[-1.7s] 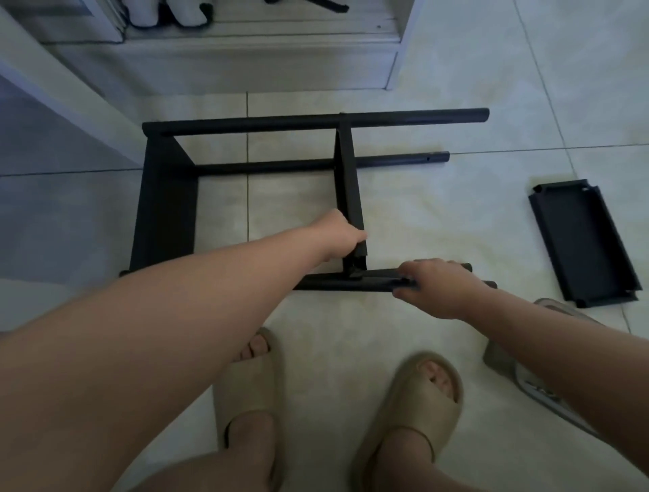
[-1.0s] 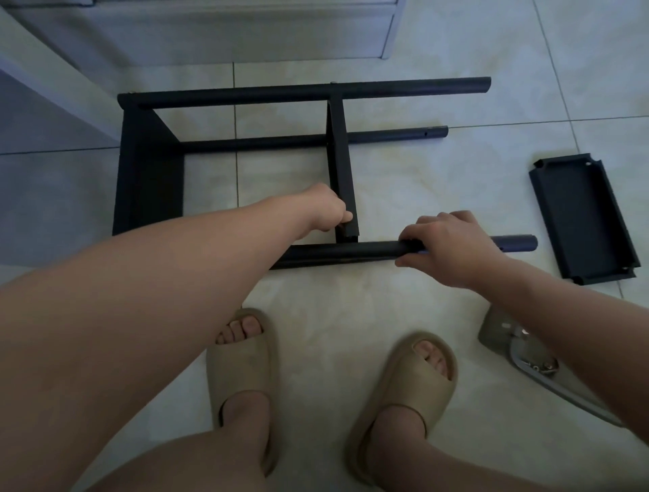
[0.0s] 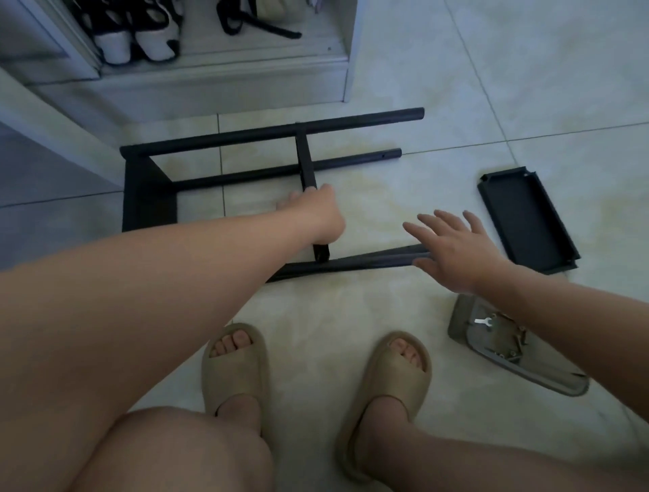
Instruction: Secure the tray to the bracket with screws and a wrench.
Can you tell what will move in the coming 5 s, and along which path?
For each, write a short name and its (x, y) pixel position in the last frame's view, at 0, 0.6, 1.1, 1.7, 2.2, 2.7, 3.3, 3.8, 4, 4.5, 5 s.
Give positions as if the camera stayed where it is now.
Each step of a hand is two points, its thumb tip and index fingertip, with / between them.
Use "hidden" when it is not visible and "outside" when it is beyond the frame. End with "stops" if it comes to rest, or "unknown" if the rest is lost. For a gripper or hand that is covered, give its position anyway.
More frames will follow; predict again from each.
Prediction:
black metal shelf rack: (307, 183) (311, 196) (311, 196) (311, 196) (311, 196) (313, 197) (312, 203) (311, 202) stops
silver screw: hidden hidden hidden hidden hidden (329, 273) (320, 283) (321, 271) stops
left hand: (335, 217)/(325, 195) (488, 312)/(472, 285) (473, 317)/(464, 322) (444, 298)/(437, 298) (316, 251)/(313, 251) (310, 279)/(301, 265) (309, 274)/(308, 265) (309, 272)/(310, 263) (309, 272)/(311, 263) (309, 271)/(309, 264) (316, 239)/(301, 264)
right hand: (413, 256)/(407, 220) (536, 345)/(520, 319) (494, 353)/(489, 342) (538, 331)/(536, 330) (426, 266)/(426, 270) (338, 276)/(330, 276) (329, 294)/(324, 290) (328, 283)/(327, 282) (325, 278)/(325, 277) (321, 269)/(323, 272) (319, 263)/(337, 258)

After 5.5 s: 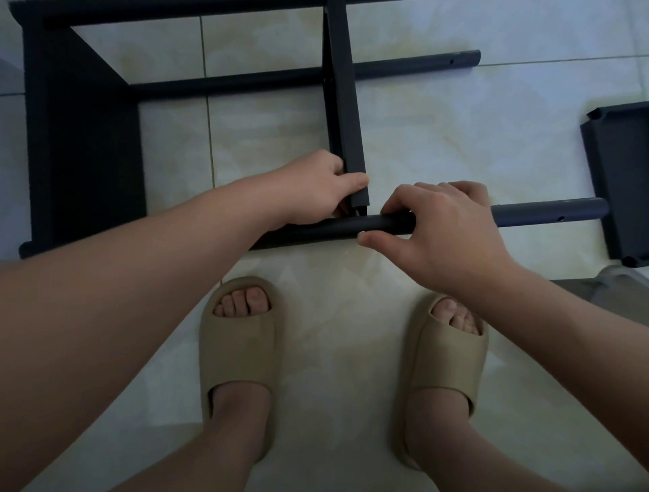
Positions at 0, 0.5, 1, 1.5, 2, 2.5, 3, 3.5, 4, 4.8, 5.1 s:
small silver nut: hidden hidden hidden hidden hidden hidden hidden hidden hidden outside (414, 180)
left hand: (367, 175)/(349, 199) (367, 175)/(345, 199) (361, 148)/(334, 138) (644, 232)/(613, 170) (586, 347)/(556, 311) (573, 343)/(575, 337) (575, 342)/(580, 339) (579, 343)/(583, 340) (579, 341)/(583, 340) (564, 130)/(549, 200) (423, 113)/(462, 159)
right hand: (360, 223)/(390, 213) (357, 215)/(386, 204) (365, 262)/(383, 194) (647, 328)/outside (584, 344)/(579, 323) (579, 325)/(583, 321) (592, 328)/(592, 322) (579, 321)/(582, 316) (588, 327)/(588, 325) outside (442, 177)/(435, 145)

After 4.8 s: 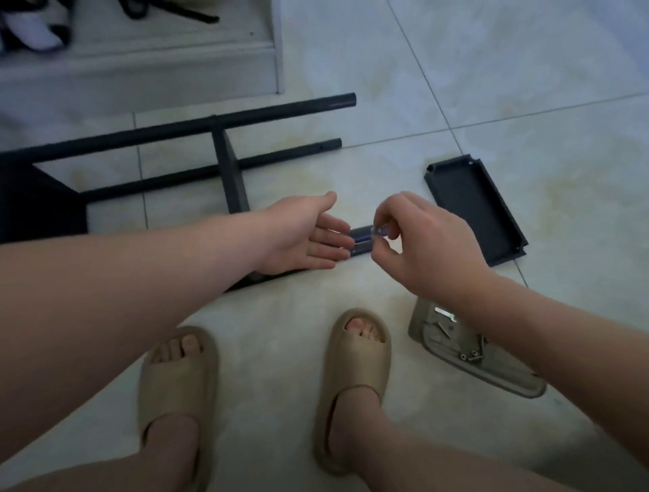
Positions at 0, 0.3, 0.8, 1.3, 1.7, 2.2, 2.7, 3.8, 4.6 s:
black metal shelf rack: (231, 183) (231, 183) (239, 195) (249, 206) (264, 222) stops
silver screw: (246, 269) (246, 269) (246, 269) (246, 289) (247, 311) stops
small silver nut: (376, 232) (248, 234) hidden hidden hidden hidden hidden hidden hidden
left hand: (333, 194)/(348, 232) (255, 195)/(270, 218) (192, 230)/(209, 213) (229, 272)/(247, 265) (234, 287)/(265, 289) (237, 290)/(259, 285) (235, 273)/(256, 275) (249, 283)/(255, 282) (254, 295)/(259, 291)
right hand: (378, 237)/(378, 226) (254, 230)/(252, 213) (241, 274)/(264, 263) (243, 289)/(270, 281) (245, 311)/(261, 234) (244, 312)/(249, 233) stops

